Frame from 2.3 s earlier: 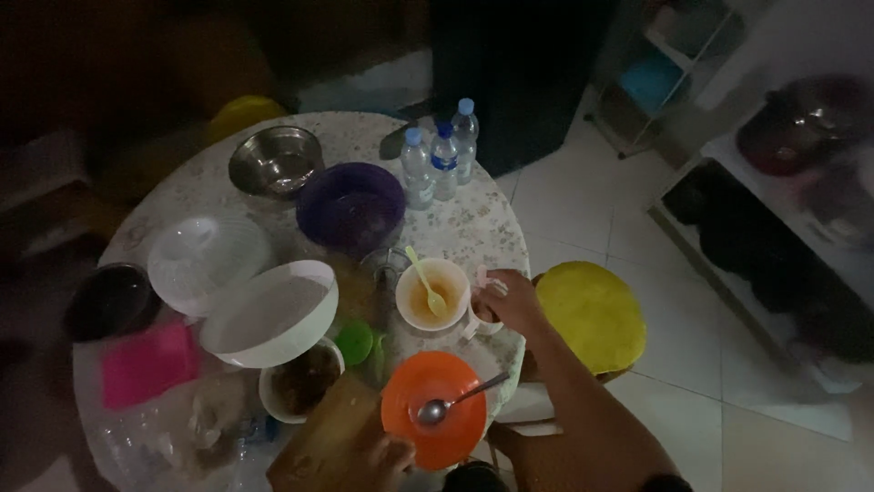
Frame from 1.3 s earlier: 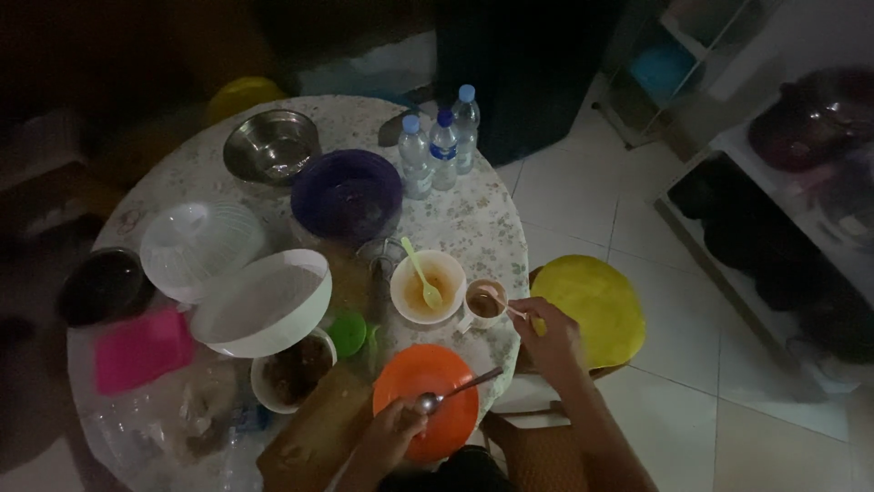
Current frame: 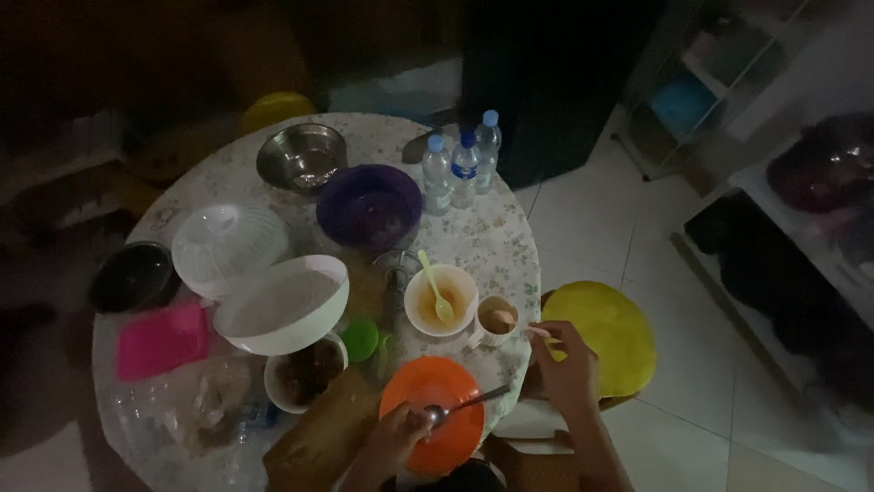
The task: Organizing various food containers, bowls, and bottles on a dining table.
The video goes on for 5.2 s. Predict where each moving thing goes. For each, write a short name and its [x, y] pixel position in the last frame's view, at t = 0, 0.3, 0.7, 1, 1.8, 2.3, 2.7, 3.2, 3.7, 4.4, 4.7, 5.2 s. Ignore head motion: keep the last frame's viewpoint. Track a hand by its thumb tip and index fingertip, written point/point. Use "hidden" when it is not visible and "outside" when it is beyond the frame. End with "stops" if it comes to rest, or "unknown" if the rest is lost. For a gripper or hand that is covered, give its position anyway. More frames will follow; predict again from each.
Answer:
pink plastic spoon: [523, 327] [524, 326] [526, 329] [523, 342] [456, 406] [456, 410] [451, 401] stops
left hand: [428, 421]/[427, 423] [428, 422]/[427, 422] [420, 425]/[422, 423] [414, 430]/[414, 426] [399, 446]/[400, 452] [400, 446]/[401, 451] [390, 448]/[389, 457] [389, 487]/outside [388, 462]/[387, 464] [377, 361]/[373, 349] [375, 340]/[368, 333] [362, 333]/[354, 326]
right hand: [533, 333]/[538, 325] [534, 333]/[539, 327] [540, 334]/[545, 331] [564, 349]/[563, 345] [479, 394]/[488, 380] [482, 406]/[493, 393] [502, 380]/[523, 372] [434, 264]/[441, 247] [412, 268]/[426, 255] [414, 265]/[425, 250] [409, 272]/[422, 259] [416, 267]/[427, 265]

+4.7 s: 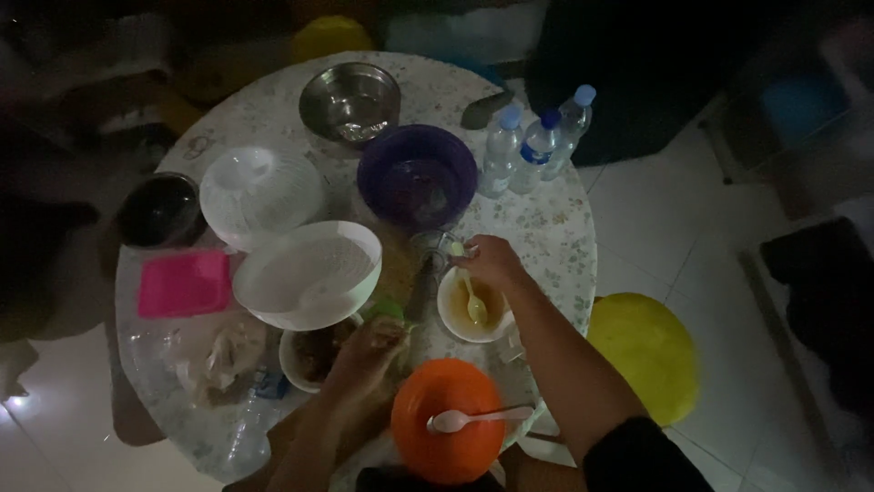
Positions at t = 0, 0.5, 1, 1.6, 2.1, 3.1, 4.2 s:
light green plastic spoon: [470, 290] [477, 286] [494, 292] [497, 348] [498, 344] [475, 408] [465, 405]
left hand: [406, 338]/[399, 325] [393, 328]/[385, 315] [409, 342]/[410, 331] [404, 383]/[402, 373] [412, 380]/[413, 370] [415, 395]/[417, 388] [398, 426]/[399, 424]
right hand: [452, 261]/[467, 246] [460, 257]/[472, 257] [494, 285]/[503, 280] [506, 371]/[507, 358] [506, 366]/[508, 352] [507, 417]/[510, 414] [501, 396]/[513, 391]

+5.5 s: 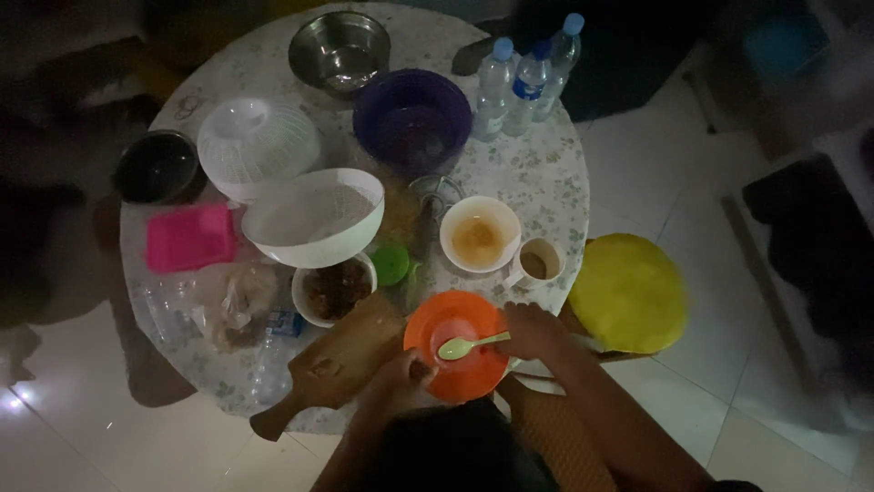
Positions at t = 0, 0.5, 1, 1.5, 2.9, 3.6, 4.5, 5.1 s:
light green plastic spoon: [474, 343] [473, 343] [475, 360] [481, 366] [508, 359] [504, 352] [517, 340] [526, 330]
metal spoon: hidden hidden hidden [473, 356] [496, 349] [494, 342] [513, 328] [525, 316]
small white soup bowl: [479, 234] [479, 234] [479, 234] [477, 228] [435, 296] [452, 335] stops
left hand: [436, 374]/[423, 370] [422, 368]/[416, 363] [428, 309]/[426, 312] [450, 250]/[452, 269] [402, 313]/[408, 291] [419, 354]/[427, 328] [494, 282]/[485, 262] [505, 283]/[497, 269]
right hand: [492, 352]/[506, 319] [496, 346]/[510, 332] [496, 374]/[507, 374] [498, 389]/[501, 385] [520, 392]/[515, 395] [521, 387]/[518, 384] [534, 370]/[528, 373] [551, 359]/[545, 360]

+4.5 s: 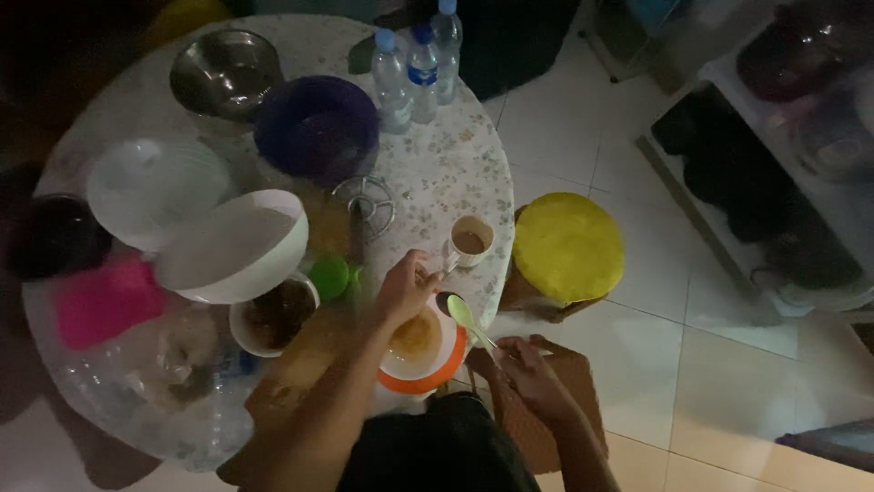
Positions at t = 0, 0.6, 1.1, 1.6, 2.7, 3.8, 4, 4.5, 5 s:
light green plastic spoon: [474, 327] [480, 314] [482, 311] [474, 311] [458, 332] [456, 340] [454, 341] [462, 340] [467, 341]
metal spoon: [463, 317] [470, 307] [471, 303] [464, 305] [449, 327] [447, 334] [445, 337] [453, 338] [459, 338]
white ribbed mug: [470, 242] [465, 248] [449, 234] [395, 258] [371, 318] [372, 317] [375, 316] [384, 312] [384, 323]
left hand: [440, 276]/[427, 259] [452, 274]/[441, 262] [434, 263]/[427, 264] [372, 291]/[371, 282] [360, 366]/[364, 342] [369, 381]/[371, 364] [365, 376]/[369, 361] [366, 381]/[372, 358] [363, 386]/[368, 361]
right hand: [496, 352]/[492, 356] [508, 337]/[504, 339] [507, 332]/[503, 337] [502, 338]/[498, 339] [487, 360]/[481, 359] [482, 368]/[479, 366] [482, 369]/[479, 369] [490, 367]/[486, 366] [494, 366]/[491, 365]

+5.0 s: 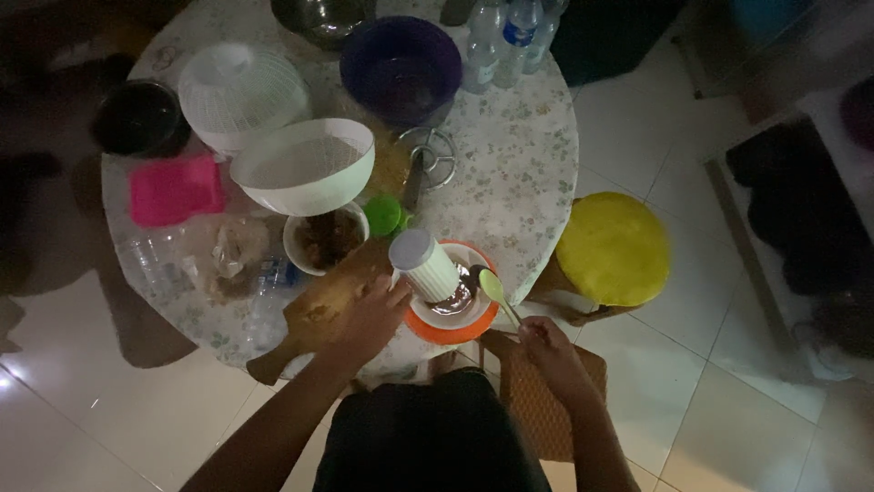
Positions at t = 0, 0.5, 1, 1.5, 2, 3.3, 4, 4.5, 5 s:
light green plastic spoon: [501, 301] [502, 298] [501, 297] [502, 290] [481, 292] [432, 282] [476, 303] [503, 287] [484, 276]
metal spoon: [494, 297] [494, 294] [493, 293] [492, 285] [472, 290] [427, 277] [484, 299] [514, 284] [494, 273]
white ribbed mug: [425, 265] [423, 270] [422, 270] [413, 258] [427, 262] [406, 276] [459, 290] [486, 271] [466, 264]
left hand: [395, 317]/[404, 296] [399, 311]/[401, 300] [393, 320]/[404, 297] [414, 312]/[422, 295] [422, 307]/[421, 298] [384, 317]/[376, 299] [416, 324]/[417, 306] [305, 375]/[286, 349] [300, 366]/[290, 342]
right hand: [524, 330]/[520, 329] [526, 327]/[522, 325] [526, 327]/[522, 325] [529, 322]/[523, 316] [512, 315]/[508, 311] [457, 276]/[459, 265] [452, 323]/[468, 268] [476, 299]/[496, 254] [457, 293]/[476, 244]

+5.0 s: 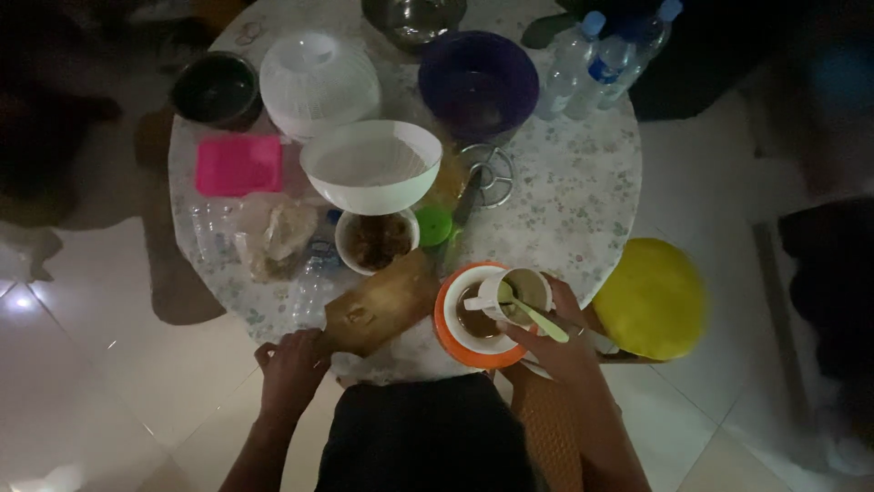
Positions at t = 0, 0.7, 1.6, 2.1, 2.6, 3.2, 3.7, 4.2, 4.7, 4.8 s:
light green plastic spoon: [533, 313] [549, 305] [676, 376] [678, 385] [677, 370] [663, 325] [629, 267] [616, 261] stops
metal spoon: [544, 312] [561, 305] [683, 375] [687, 390] [686, 371] hidden hidden hidden hidden hidden
white ribbed mug: [516, 297] [533, 288] [663, 348] [668, 358] [668, 346] [653, 303] [621, 252] [611, 250] stops
wooden cutting board: [378, 305] [366, 289] [554, 238] [568, 242] [578, 238] [569, 244] stops
left hand: [326, 362]/[320, 336] [307, 356]/[298, 326] [494, 258]/[491, 227] [511, 258]/[512, 233] [519, 253]/[520, 230] [505, 247]/[511, 234] [503, 248]/[511, 223] [490, 257]/[493, 225] [459, 285]/[450, 254] [455, 292]/[447, 265]
right hand: [503, 325]/[529, 278] [520, 314]/[554, 267] [637, 361]/[695, 339] [647, 370]/[698, 354] [645, 358]/[696, 342] [629, 317]/[675, 294] [603, 265]/[635, 237] [592, 265]/[618, 238] [585, 260]/[611, 239] [585, 258]/[609, 238]

